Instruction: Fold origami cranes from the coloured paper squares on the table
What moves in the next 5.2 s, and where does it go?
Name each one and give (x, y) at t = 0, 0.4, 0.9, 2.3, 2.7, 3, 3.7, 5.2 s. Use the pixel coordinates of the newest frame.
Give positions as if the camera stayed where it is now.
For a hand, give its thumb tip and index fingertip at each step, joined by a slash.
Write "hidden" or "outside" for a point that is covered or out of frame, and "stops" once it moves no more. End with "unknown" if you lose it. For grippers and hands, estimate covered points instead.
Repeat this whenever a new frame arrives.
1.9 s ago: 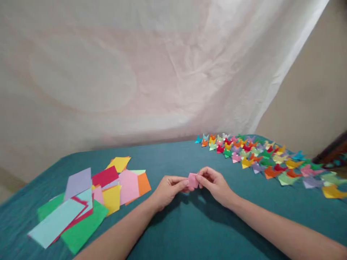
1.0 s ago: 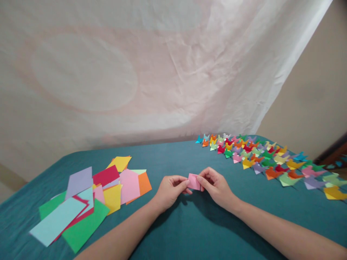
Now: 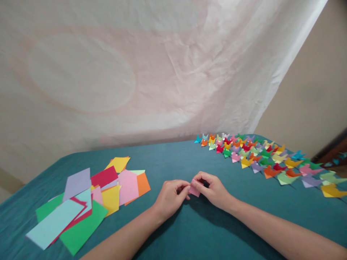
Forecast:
pink folded origami paper: (195, 188) (195, 190) (193, 191) (192, 185) (192, 183) (192, 182) (192, 187) (190, 179)
left hand: (190, 188)/(195, 192) (191, 189)/(194, 193) (189, 188)/(193, 194) (186, 185)/(188, 188) (185, 183)/(186, 186) (185, 182)/(187, 185) (189, 184)/(189, 185) (190, 183)/(191, 181)
right hand: (193, 183)/(194, 187) (194, 184)/(194, 189) (192, 185)/(193, 189) (191, 189)/(196, 194) (191, 190)/(193, 193) (191, 189)/(194, 193) (192, 181)/(193, 188) (196, 182)/(191, 181)

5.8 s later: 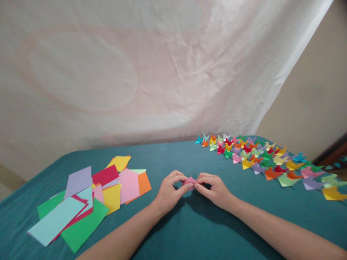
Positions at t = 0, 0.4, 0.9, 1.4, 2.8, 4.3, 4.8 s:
left hand: (192, 185)/(193, 185) (191, 184)/(192, 189) (188, 180)/(192, 184) (192, 188)/(190, 191) (188, 189)/(190, 189) (187, 191)/(189, 192) (191, 194)/(192, 192)

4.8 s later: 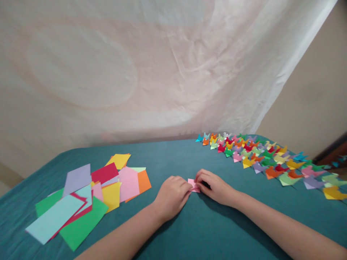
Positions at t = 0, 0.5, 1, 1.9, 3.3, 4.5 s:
left hand: (191, 193)/(192, 191) (188, 203)/(193, 193) (188, 203)/(192, 193) (189, 202)/(195, 193) (192, 202)/(195, 190) (183, 192)/(182, 196)
right hand: (200, 185)/(199, 188) (200, 184)/(198, 187) (199, 184)/(198, 186) (199, 183)/(199, 187) (208, 192)/(196, 189) (207, 194)/(197, 188)

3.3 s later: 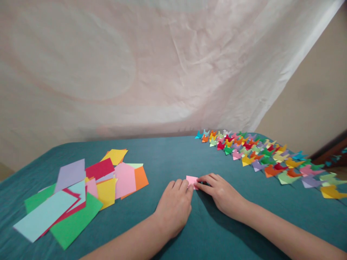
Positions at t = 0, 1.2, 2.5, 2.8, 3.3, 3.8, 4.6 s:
left hand: (190, 200)/(193, 188) (180, 189)/(180, 193) (188, 193)/(188, 192) (188, 191)/(189, 193) (188, 191)/(188, 194) (185, 186)/(193, 175) (189, 187)/(193, 181)
right hand: (206, 189)/(194, 187) (205, 192)/(195, 185) (207, 189)/(198, 186) (207, 189)/(197, 185) (204, 189)/(197, 184) (207, 190)/(196, 184) (199, 197)/(192, 187)

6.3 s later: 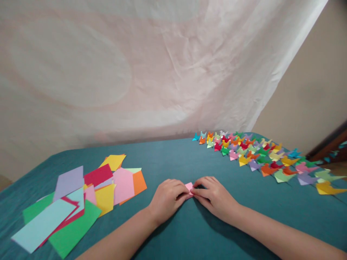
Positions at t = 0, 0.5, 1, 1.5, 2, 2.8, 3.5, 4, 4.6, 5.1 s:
left hand: (191, 196)/(191, 196) (188, 194)/(191, 195) (188, 191)/(189, 195) (186, 190)/(186, 193) (187, 189)/(186, 192) (187, 189)/(190, 186) (196, 210)/(194, 192) stops
right hand: (196, 195)/(190, 193) (193, 191)/(192, 193) (196, 191)/(193, 193) (198, 192)/(193, 194) (207, 195)/(191, 194) (208, 201)/(191, 195) (207, 201)/(191, 195) (208, 202)/(192, 197) (207, 197)/(194, 197) (204, 200)/(194, 198)

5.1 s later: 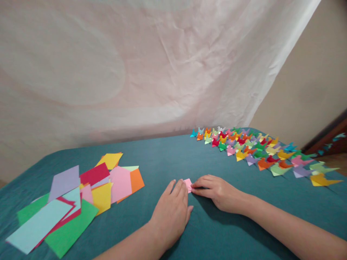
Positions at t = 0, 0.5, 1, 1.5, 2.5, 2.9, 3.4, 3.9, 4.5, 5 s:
left hand: (194, 206)/(190, 189) (193, 205)/(191, 187) (187, 206)/(187, 189) (182, 202)/(183, 193) (188, 207)/(184, 186) (188, 205)/(184, 185) (191, 205)/(184, 186) (189, 204)/(184, 186) (185, 186)/(184, 180) (185, 190)/(183, 183)

